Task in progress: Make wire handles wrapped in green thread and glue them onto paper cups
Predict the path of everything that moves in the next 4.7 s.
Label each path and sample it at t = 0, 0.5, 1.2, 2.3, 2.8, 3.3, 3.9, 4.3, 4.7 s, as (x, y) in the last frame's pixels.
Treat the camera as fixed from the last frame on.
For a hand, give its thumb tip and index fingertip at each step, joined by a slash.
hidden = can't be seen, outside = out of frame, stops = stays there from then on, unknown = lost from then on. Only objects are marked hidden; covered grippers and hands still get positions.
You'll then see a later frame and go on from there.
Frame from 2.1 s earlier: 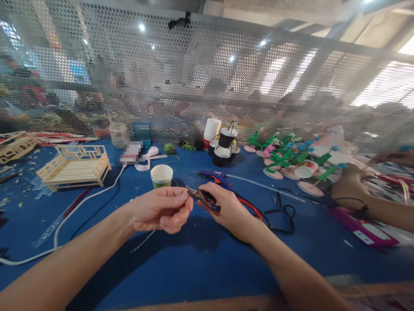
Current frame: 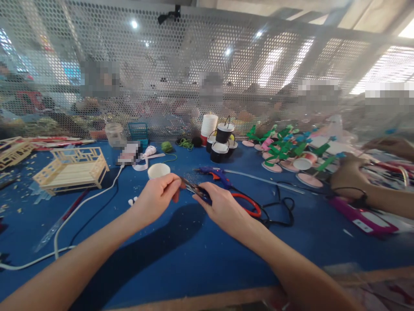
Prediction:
right hand: (194, 196)/(196, 193) (194, 198)/(195, 184) (192, 199)/(194, 187) (193, 199)/(194, 187) (194, 197)/(193, 187) (193, 198)/(194, 191) (194, 196)/(196, 189) (193, 200)/(194, 188) (192, 200)/(193, 190)

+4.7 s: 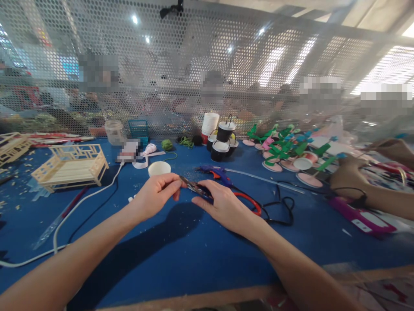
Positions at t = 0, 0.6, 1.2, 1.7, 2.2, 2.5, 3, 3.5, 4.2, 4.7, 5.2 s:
blue-handled pliers: (197, 188) (195, 191) (197, 191) (170, 220) (180, 223) (180, 223) (180, 223) (191, 192) (184, 147) (187, 150) (187, 150)
thin metal wire: (180, 181) (178, 180) (163, 162) (162, 160) (175, 154) (174, 154) (148, 164) (146, 150) (152, 154) (174, 168) (182, 180)
left hand: (182, 182)/(185, 192) (178, 182)/(177, 192) (164, 161)/(167, 161) (164, 148)/(165, 150) (178, 146)/(177, 148) (175, 144)/(177, 145) (154, 131)/(157, 132) (138, 121)/(137, 124) (153, 131)/(149, 133) (171, 145)/(166, 149) (182, 158)/(176, 160)
right hand: (193, 198)/(193, 188) (190, 197)/(192, 193) (191, 204)/(193, 186) (169, 239)/(176, 203) (222, 176)/(225, 176) (221, 176)/(225, 173) (199, 245)/(196, 236) (207, 182)/(210, 188) (186, 152)/(186, 148) (176, 185)/(179, 191) (183, 194)/(185, 199)

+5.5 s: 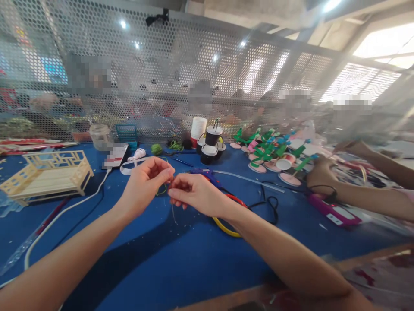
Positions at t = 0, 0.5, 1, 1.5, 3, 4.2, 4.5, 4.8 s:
thin metal wire: (172, 204) (181, 158) (181, 163) (184, 161) (189, 162) (184, 173) (182, 180) (180, 183)
left hand: (175, 169)/(169, 170) (178, 182)/(175, 186) (181, 187)/(179, 191) (182, 189)/(179, 195) (185, 194)/(178, 200) (184, 188)/(183, 191) (184, 189)/(181, 193) (186, 193)/(183, 200)
right hand: (168, 192)/(172, 195) (172, 174)/(177, 172) (172, 173)/(179, 175) (176, 170)/(182, 171) (177, 178)/(181, 177) (180, 165)/(184, 170) (177, 170)/(181, 172) (176, 172)/(181, 176)

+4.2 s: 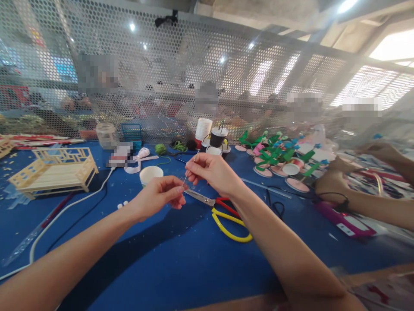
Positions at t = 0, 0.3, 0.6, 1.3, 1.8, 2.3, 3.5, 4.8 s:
thin metal wire: (188, 173) (185, 180) (183, 183) (183, 205) (176, 204) (179, 203) (186, 183) (173, 197)
green-wrapped paper cup: (151, 175) (151, 175) (151, 175) (151, 175) (151, 175) (151, 175) (146, 167) (142, 170)
green thread: (162, 162) (162, 162) (162, 162) (162, 162) (162, 162) (162, 162) (162, 162) (156, 173)
left hand: (188, 188)/(186, 192) (187, 189)/(184, 193) (190, 193)/(186, 200) (177, 255)/(195, 217) (187, 198)/(183, 207) (188, 197)/(180, 208) (153, 174)/(153, 167) (186, 188)/(186, 198)
right hand: (184, 164)/(188, 170) (181, 169)/(185, 172) (180, 172)/(185, 175) (186, 180)/(188, 188) (179, 190)/(185, 198) (182, 186)/(185, 194) (185, 183)/(181, 190) (210, 161)/(180, 160)

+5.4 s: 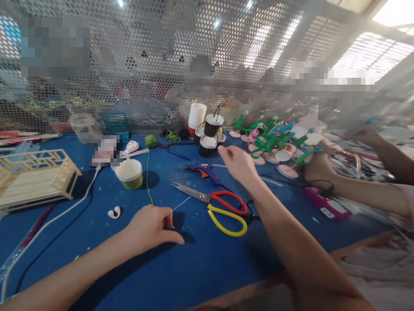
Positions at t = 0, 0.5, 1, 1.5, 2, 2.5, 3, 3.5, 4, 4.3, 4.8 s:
thin metal wire: (175, 210) (167, 202) (159, 203) stops
left hand: (184, 235)/(169, 228) (175, 203)/(177, 213) (168, 191)/(171, 204) stops
right hand: (218, 151)/(217, 159) (210, 174)/(208, 169) (204, 185)/(201, 182) (193, 184)/(195, 189) (194, 185)/(200, 196) (193, 186)/(203, 197) (194, 185)/(204, 197) (192, 187)/(204, 197) (192, 186)/(204, 197) (192, 187)/(204, 199) (194, 184)/(204, 197)

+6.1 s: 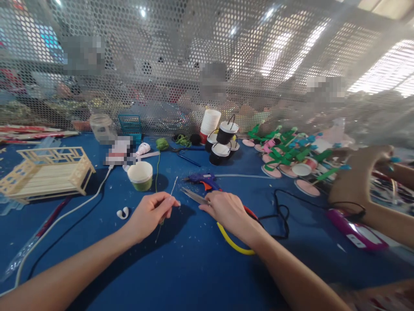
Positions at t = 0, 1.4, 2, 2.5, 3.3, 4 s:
thin metal wire: (168, 206) (203, 200) (191, 199) (190, 199) (184, 196) (185, 198)
green thread: (157, 175) (163, 194) (160, 182) (158, 175) (159, 165) (159, 165)
left hand: (175, 196)/(178, 207) (174, 222)/(185, 211) (178, 203)/(177, 208) (178, 198)/(177, 201) (175, 193)/(176, 195) (175, 198)/(178, 193)
right hand: (202, 204)/(207, 205) (196, 189)/(192, 197) (192, 199)/(188, 198) (190, 200)/(186, 199) (186, 197)/(183, 198) (184, 199)/(186, 205)

